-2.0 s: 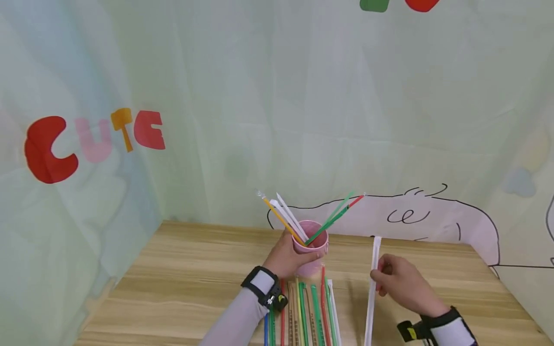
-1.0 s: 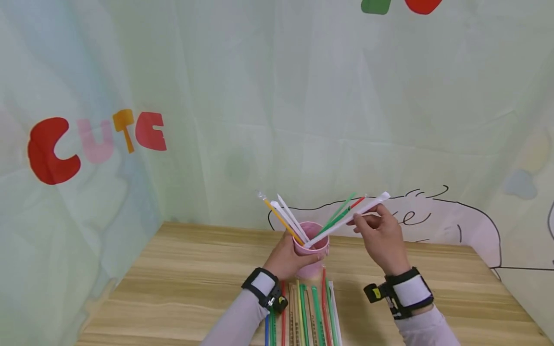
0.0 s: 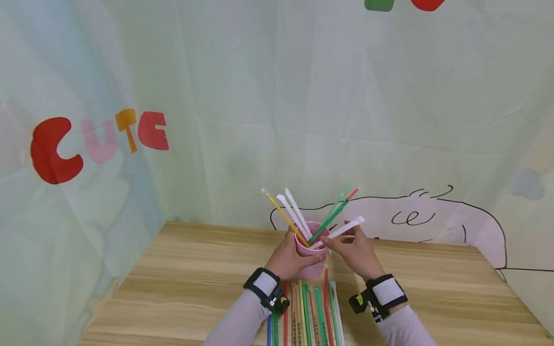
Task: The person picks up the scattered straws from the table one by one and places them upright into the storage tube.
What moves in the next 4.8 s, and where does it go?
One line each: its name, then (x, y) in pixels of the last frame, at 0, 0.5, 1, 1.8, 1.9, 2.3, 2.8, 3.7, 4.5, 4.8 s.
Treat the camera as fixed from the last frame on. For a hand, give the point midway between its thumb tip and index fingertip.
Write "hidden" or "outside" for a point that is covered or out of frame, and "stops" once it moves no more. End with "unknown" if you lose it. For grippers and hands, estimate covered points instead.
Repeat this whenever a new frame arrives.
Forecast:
blue straw: (269, 331) (269, 331) (269, 331) (269, 331) (269, 331) (272, 312) (265, 307) (265, 226) (288, 224) (288, 222)
left hand: (305, 239) (303, 240) (302, 242) (269, 253) (263, 263) (264, 286) (259, 281) (239, 205) (272, 215) (277, 222)
right hand: (322, 229) (300, 237) (295, 239) stops

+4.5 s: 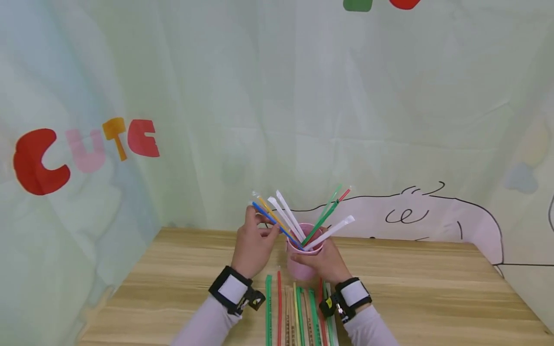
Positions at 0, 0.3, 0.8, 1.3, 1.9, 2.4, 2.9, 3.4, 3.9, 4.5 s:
white paper-wrapped straw: (335, 329) (335, 329) (335, 329) (335, 329) (335, 329) (335, 329) (335, 329) (329, 314) (353, 292) (362, 226)
left hand: (263, 218) (268, 225) (296, 237) (304, 241) (298, 242) stops
right hand: (287, 241) (286, 240) (288, 240) (289, 242) (290, 248) (308, 257) (322, 314) (322, 313) (348, 276) (362, 221)

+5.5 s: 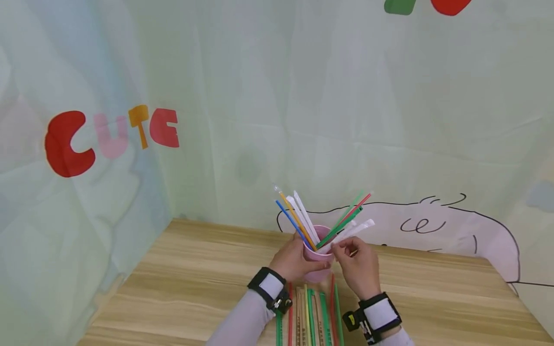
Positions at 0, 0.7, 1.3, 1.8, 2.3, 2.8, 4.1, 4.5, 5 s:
green wrapped straw: (280, 325) (280, 325) (280, 325) (280, 325) (282, 312) (278, 308) (292, 215) (297, 226) (300, 229)
left hand: (311, 246) (306, 246) (306, 247) (285, 248) (276, 288) (272, 290) (262, 202) (276, 214) (285, 226)
right hand: (325, 245) (313, 243) (300, 243) (303, 241) stops

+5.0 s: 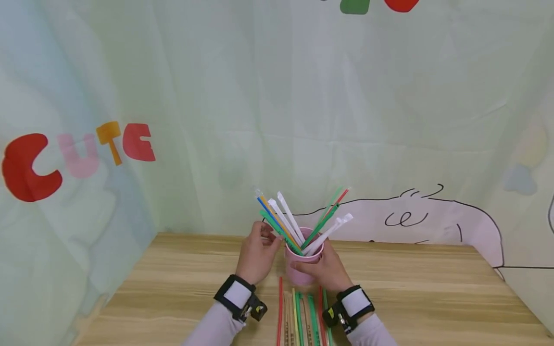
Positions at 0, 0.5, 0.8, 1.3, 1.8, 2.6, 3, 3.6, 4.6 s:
light green straw: (330, 333) (330, 333) (330, 333) (330, 333) (330, 333) (326, 320) (329, 319) (356, 296) (348, 225)
left hand: (267, 231) (290, 243) (302, 245) (304, 245) (301, 245) stops
right hand: (289, 246) (289, 247) (291, 246) (291, 249) (296, 252) (317, 314) (319, 316) (350, 276) (344, 222)

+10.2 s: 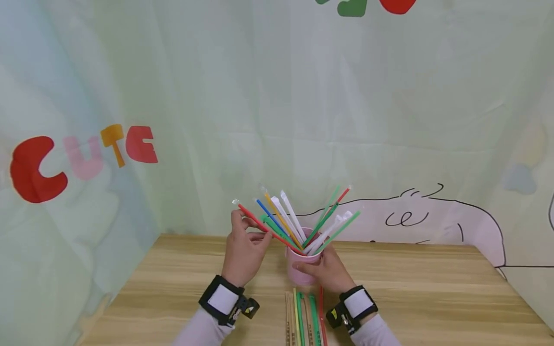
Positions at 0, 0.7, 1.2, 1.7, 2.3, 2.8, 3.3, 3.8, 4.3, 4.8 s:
red straw in clear wrapper: (322, 317) (322, 317) (322, 317) (322, 317) (322, 317) (322, 317) (322, 315) (328, 313) (371, 263) (363, 216)
left hand: (254, 223) (274, 234) (302, 247) (304, 246) (299, 247) stops
right hand: (288, 246) (287, 247) (293, 247) (291, 249) (290, 260) (313, 285) (312, 316) (317, 309) (361, 250) (351, 217)

